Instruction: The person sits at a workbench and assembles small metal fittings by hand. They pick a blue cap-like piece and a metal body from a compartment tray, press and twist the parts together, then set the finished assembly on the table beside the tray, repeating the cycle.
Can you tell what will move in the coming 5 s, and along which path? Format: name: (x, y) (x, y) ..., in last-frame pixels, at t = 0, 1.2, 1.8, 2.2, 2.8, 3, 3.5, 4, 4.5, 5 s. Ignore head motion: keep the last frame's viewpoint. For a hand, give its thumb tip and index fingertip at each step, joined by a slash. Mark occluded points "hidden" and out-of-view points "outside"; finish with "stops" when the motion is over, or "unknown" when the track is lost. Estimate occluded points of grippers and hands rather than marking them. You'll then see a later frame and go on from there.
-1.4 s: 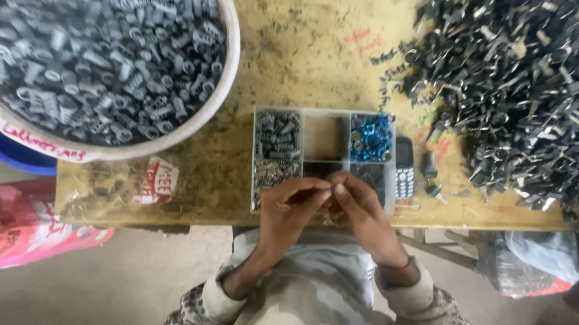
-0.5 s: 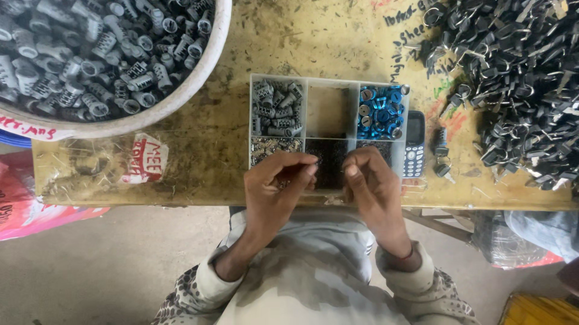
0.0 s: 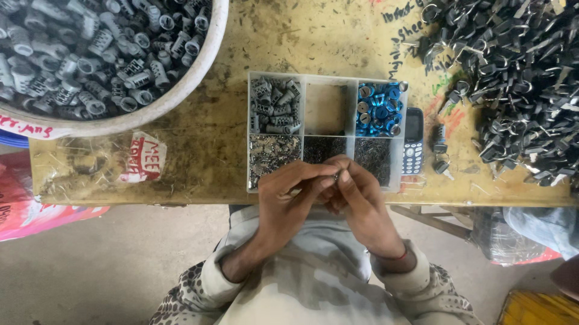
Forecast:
grey slotted lock cylinder: hidden hidden hidden hidden hidden (283, 133) (318, 191) (325, 196) (329, 196) (331, 203)
tiny silver shutter piece with spring: (337, 175) (341, 180) (339, 187) (338, 188) (302, 200) (301, 197) (308, 190) (319, 196) (325, 195) hidden
left hand: (329, 180)/(332, 168) (334, 183)/(338, 178) (330, 190)/(336, 185) (328, 191)/(332, 185) (298, 202)/(301, 201) (292, 199)/(295, 199) (306, 193)/(304, 193) (316, 199)/(308, 201) (320, 196)/(317, 194) (326, 209)/(331, 199)
right hand: (343, 171)/(326, 179) (347, 189)/(353, 180) (345, 194)/(349, 186) (341, 194)/(348, 185) (311, 183)/(308, 163) (288, 142)/(289, 123) (325, 188)/(312, 172) (342, 198)/(326, 188) (341, 200)/(334, 187) (365, 114)/(369, 104)

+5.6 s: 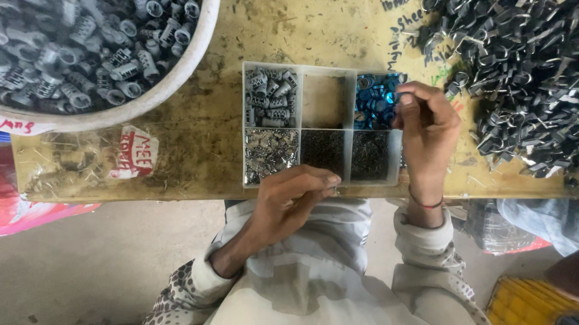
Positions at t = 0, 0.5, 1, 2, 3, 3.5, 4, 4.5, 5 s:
black-headed key pair with a lock cylinder attached: (438, 141) (438, 141) (438, 141) (341, 168) hidden hidden hidden hidden hidden
grey slotted lock cylinder: (333, 188) (346, 188) (341, 199) (328, 187) hidden hidden hidden hidden hidden
blue metal cap: (399, 99) (357, 189) (348, 199) (335, 187) hidden hidden hidden hidden hidden
tiny silver shutter piece with spring: hidden hidden hidden hidden hidden (295, 176) (334, 182) (333, 197) (324, 191)
left hand: (325, 188)/(330, 183) (340, 203)/(345, 188) (345, 213)/(349, 182) (325, 195)/(331, 174) (279, 170)/(279, 165) (292, 174)/(295, 167) (325, 184)/(331, 172) (327, 204)/(328, 197) (319, 193)/(320, 187)
right hand: (404, 94)/(401, 88) (363, 199)/(359, 182) (352, 204)/(349, 180) (351, 188)/(387, 181) (332, 178)/(335, 167) (331, 171)/(331, 163) (346, 183)/(335, 183) (341, 196)/(343, 176) (373, 162)/(375, 156)

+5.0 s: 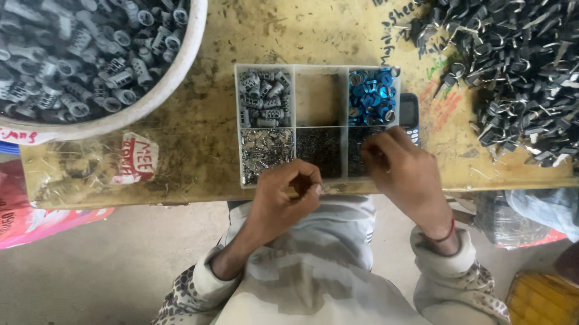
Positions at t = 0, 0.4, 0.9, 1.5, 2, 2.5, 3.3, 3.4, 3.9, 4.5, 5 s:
grey slotted lock cylinder: hidden hidden hidden hidden (281, 113) (334, 174) (332, 181) (334, 186) (331, 186) (331, 197) (317, 188)
blue metal cap: hidden hidden hidden hidden hidden hidden hidden hidden (380, 134) (337, 197) (325, 188)
tiny silver shutter piece with spring: (320, 187) (337, 188) (335, 193) (300, 195) (296, 196) (307, 199) (329, 175) hidden hidden hidden hidden
left hand: (315, 189)/(316, 183) (330, 192)/(332, 186) (326, 197)/(327, 189) (295, 198)/(296, 198) (292, 200)/(293, 196) (305, 198)/(305, 196) (322, 188)/(325, 174) (335, 200)/(332, 176) (318, 196)/(326, 186) (328, 211)/(333, 185) (323, 195)/(322, 178)
right hand: (369, 156)/(370, 149) (342, 193)/(345, 186) (339, 197)/(343, 187) (273, 126)/(272, 111) (277, 121)/(270, 106) (334, 188)/(326, 165) (337, 190)/(339, 173) (327, 194)/(337, 172) (385, 137)/(382, 115) (334, 200)/(332, 182) (453, 96)/(449, 91)

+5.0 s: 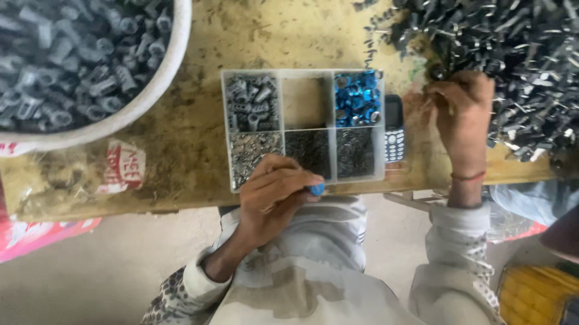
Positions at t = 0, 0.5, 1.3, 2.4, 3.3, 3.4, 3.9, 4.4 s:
black-headed key pair on a ring: (437, 75) (436, 79) (352, 183) (418, 137) stops
grey slotted lock cylinder: (308, 189) (312, 190) (325, 190) (413, 114) stops
blue metal cap: (317, 189) (320, 191) (331, 192) (415, 122) stops
tiny silver shutter piece with spring: hidden hidden hidden hidden (306, 169) (316, 172) (332, 176) (319, 174)
left hand: (315, 195)/(313, 178) (323, 192)/(326, 178) (320, 197)/(334, 173) (262, 168)/(266, 157) (298, 176)/(296, 164) (308, 177)/(307, 165) (324, 181)/(324, 167) (314, 180)/(314, 165)
right hand: (435, 96)/(432, 90) (432, 96)/(430, 86) (363, 186)/(367, 171) (309, 159)/(308, 143) (324, 161)/(320, 164) (324, 166)/(319, 169) (335, 178)/(332, 171) (329, 172)/(325, 164)

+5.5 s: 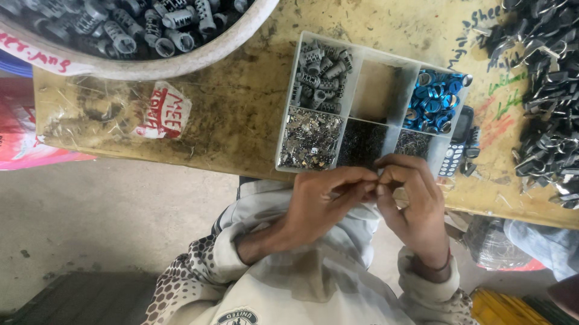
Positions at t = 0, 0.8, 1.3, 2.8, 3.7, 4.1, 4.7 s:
tiny silver shutter piece with spring: (377, 181) (375, 191) (368, 197) hidden hidden hidden hidden
left hand: (363, 185)/(371, 173) (361, 195)/(367, 179) (351, 198)/(364, 185) (328, 244)/(329, 229) (340, 237)/(345, 223) (346, 234)/(350, 221) (348, 240)/(350, 226)
right hand: (380, 185)/(386, 177) (384, 189)/(374, 186) (371, 197)/(368, 190) (325, 155)/(319, 143) (343, 145)/(345, 137) (330, 153)/(322, 142) (315, 158)/(320, 154)

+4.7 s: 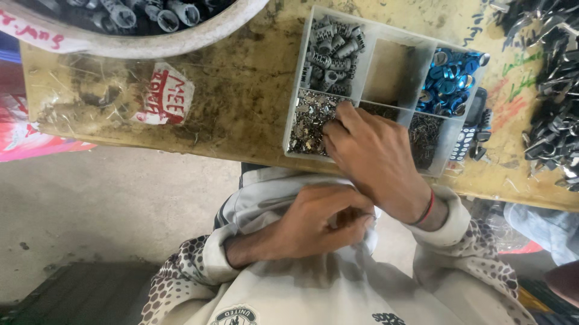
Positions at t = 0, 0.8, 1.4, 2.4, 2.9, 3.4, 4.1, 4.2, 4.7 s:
tiny silver shutter piece with spring: hidden hidden hidden hidden (367, 185) (387, 170) (396, 174) (398, 177) (379, 184)
left hand: (366, 224)/(368, 210) (357, 213)/(361, 201) (340, 169)/(345, 167) (348, 212)/(354, 205) (362, 190)/(368, 184) (377, 174)/(381, 164) (389, 176)/(395, 166) (389, 179)/(395, 171) (373, 189)/(378, 181)
right hand: (329, 141)/(335, 136) (347, 137)/(347, 135) (411, 143)/(408, 140) (348, 149)/(349, 139) (428, 158)/(430, 150) (436, 172)/(426, 166) (393, 175)/(407, 172) (404, 171)/(420, 169) (381, 189)/(389, 180)

